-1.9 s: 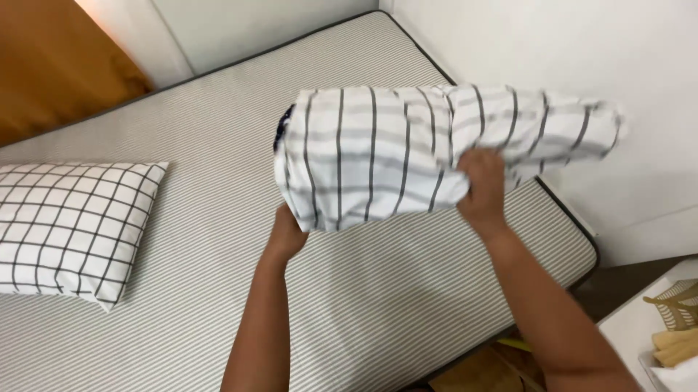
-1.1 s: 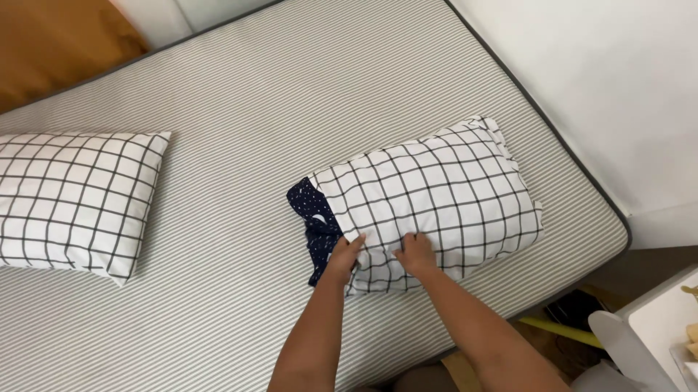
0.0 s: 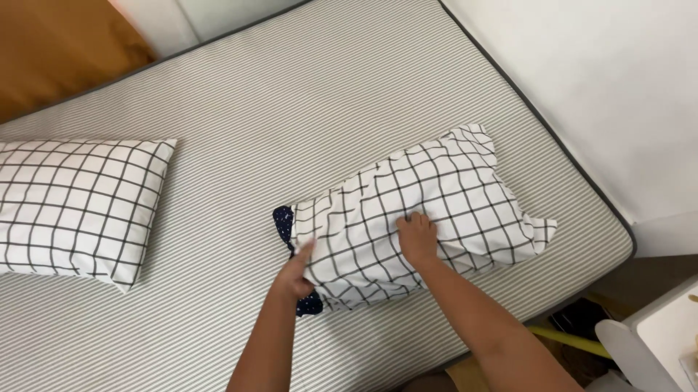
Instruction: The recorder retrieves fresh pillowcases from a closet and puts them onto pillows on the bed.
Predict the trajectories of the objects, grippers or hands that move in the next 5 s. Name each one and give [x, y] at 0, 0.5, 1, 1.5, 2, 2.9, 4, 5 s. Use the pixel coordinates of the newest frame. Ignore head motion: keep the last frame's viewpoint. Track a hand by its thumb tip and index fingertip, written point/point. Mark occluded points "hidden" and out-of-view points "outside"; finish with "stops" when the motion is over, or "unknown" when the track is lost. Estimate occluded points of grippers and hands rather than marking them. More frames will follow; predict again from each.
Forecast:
white grid-check pillowcase: [406, 218] [393, 226] [390, 236] [442, 187] [493, 209] [481, 201] [514, 220] [508, 221]
navy star-print pillow: [285, 225] [262, 229] [261, 240] [297, 245] [364, 214] [421, 232] [436, 279] [436, 262]
left hand: [302, 235]/[315, 241] [293, 242]/[290, 230] [299, 282]/[304, 289] [313, 239]/[329, 231] [415, 202]/[425, 219] [368, 235]/[345, 218] [415, 227]/[412, 212] [364, 226]/[366, 206]
right hand: [401, 233]/[401, 224] [401, 254]/[396, 220] [452, 246]/[473, 276] [491, 157]/[525, 131] [414, 258]/[442, 225] [530, 233]/[518, 218] [459, 270]/[476, 225] [481, 224]/[463, 205]

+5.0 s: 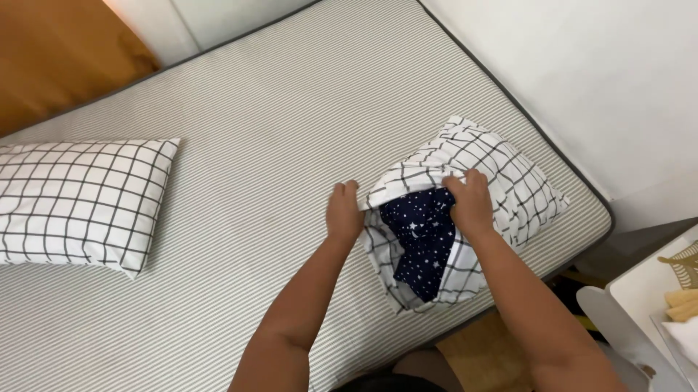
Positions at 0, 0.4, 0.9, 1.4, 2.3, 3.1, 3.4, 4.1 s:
white grid-check pillowcase: [485, 196] [489, 198] [475, 204] [454, 213] [441, 216] [441, 218] [434, 229] [450, 218]
navy star-print pillow: [422, 237] [418, 231] [397, 248] [368, 258] [350, 287] [371, 308] [341, 298] [354, 271]
left hand: [356, 207]/[356, 188] [385, 251]/[399, 239] [350, 236]/[355, 239] [343, 262]/[351, 265] [328, 312]/[334, 285] [397, 345]/[393, 334] [385, 351]/[385, 337] [328, 286]/[330, 278]
right hand: [462, 202]/[445, 184] [445, 186]/[434, 174] [419, 232]/[413, 198] [369, 240]/[372, 229] [417, 338]/[400, 316] [418, 360]/[403, 341] [394, 357]/[382, 319] [439, 295]/[419, 277]

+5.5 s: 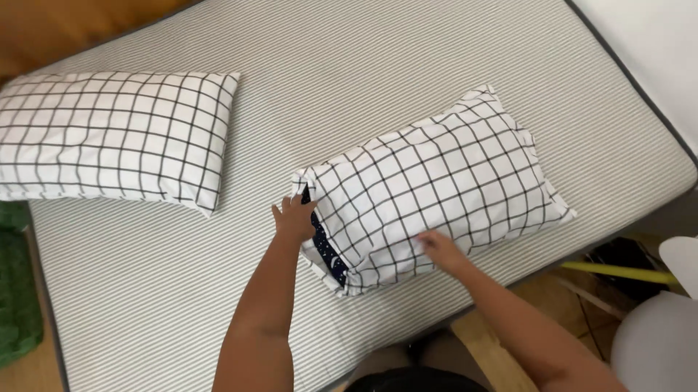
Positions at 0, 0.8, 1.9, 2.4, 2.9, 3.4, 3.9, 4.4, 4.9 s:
white grid-check pillowcase: [425, 191] [428, 211] [397, 71] [392, 172] [388, 188] [421, 178] [434, 170] [355, 201] [354, 212]
navy star-print pillow: [325, 246] [340, 284] hidden hidden hidden hidden hidden hidden hidden
left hand: [309, 229]/[315, 202] [333, 193]/[329, 193] [244, 182]/[218, 178] [316, 227]/[293, 236] [322, 217]/[298, 243] [318, 217]/[299, 232] [306, 208]/[311, 204] [215, 293]/[215, 312] [275, 244]/[299, 253]
right hand: [424, 248]/[418, 239] [458, 245]/[453, 229] [549, 139]/[552, 125] [506, 212]/[515, 196] [476, 178]/[477, 187] [516, 190]/[559, 174] [394, 220]/[401, 196] [407, 188]/[434, 173] [446, 241]/[440, 221]

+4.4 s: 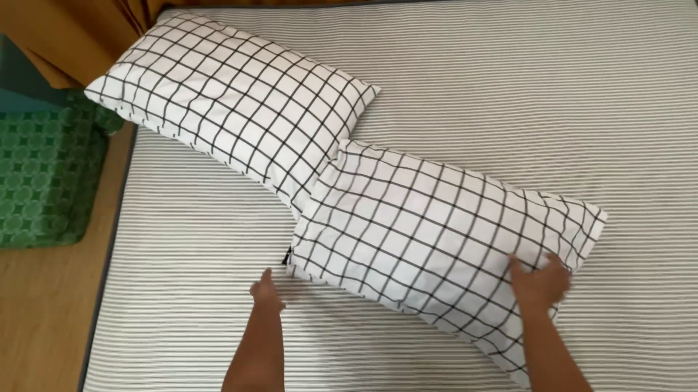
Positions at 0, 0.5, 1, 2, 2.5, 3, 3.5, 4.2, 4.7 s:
white grid-check pillowcase: [436, 242] [427, 249] [473, 221] [245, 86] [245, 86] [245, 86] hidden hidden hidden
left hand: [268, 269]/[259, 284] [346, 250]/[358, 266] [320, 156]/[339, 157] [354, 243]/[342, 233] [484, 346]/[478, 297] outside outside outside unknown
right hand: [510, 260]/[547, 258] [522, 329]/[520, 304] [594, 278]/[591, 267] [396, 282]/[428, 259] [521, 353]/[579, 329] outside outside unknown

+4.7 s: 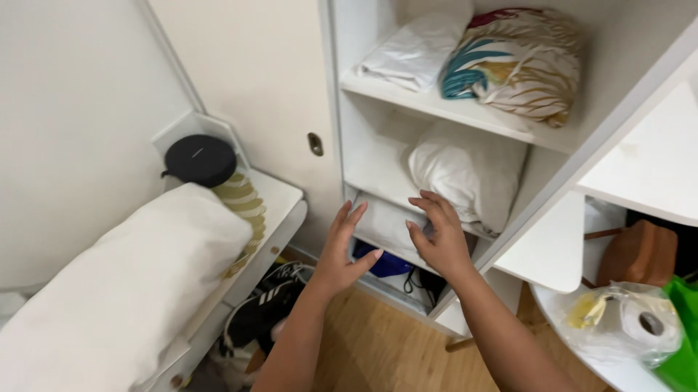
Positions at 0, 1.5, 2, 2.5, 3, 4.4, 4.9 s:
bundled white sheet: [469, 172] [439, 186] [450, 189] [431, 166] [422, 166] [428, 163] [418, 164]
folded swirl-patterned linen: [424, 201] [424, 201] [424, 201] [424, 201] hidden [446, 234] [467, 204]
left hand: [378, 254]/[363, 204] [418, 172]/[407, 180] [418, 173]/[414, 175] [387, 143]/[388, 134] [377, 160]/[386, 174] [441, 202]/[446, 206] [438, 195]/[459, 186]
right hand: [408, 225]/[412, 201] [458, 205]/[465, 210] [434, 233]/[437, 238] [462, 208]/[455, 206] [475, 181]/[460, 172] [461, 216]/[465, 217] [494, 181]/[506, 179]

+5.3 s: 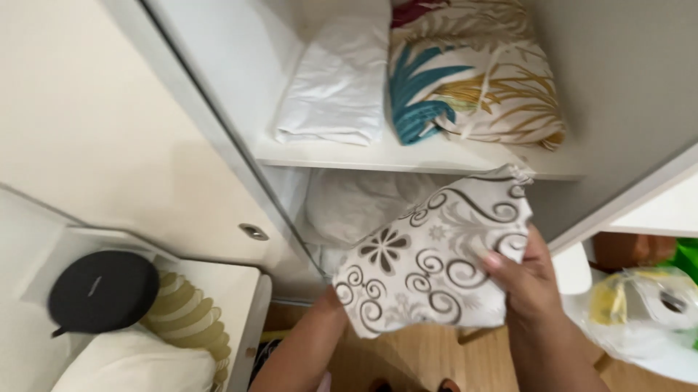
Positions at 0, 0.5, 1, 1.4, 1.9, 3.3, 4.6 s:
folded swirl-patterned linen: [436, 259] [381, 77] [352, 112] [346, 93] [334, 110] [288, 102] hidden
left hand: [389, 239]/[394, 197] [288, 83]/outside [316, 132]/[300, 105] [299, 80]/[284, 26] [356, 121]/[345, 92] [334, 281]/[325, 268] [319, 258]/[314, 264]
right hand: [491, 259]/[491, 222] [458, 94]/[458, 56] [376, 134]/[384, 130] [374, 114]/[387, 94] [354, 161]/[363, 125] [353, 288]/[363, 274] [362, 242]/[361, 242]

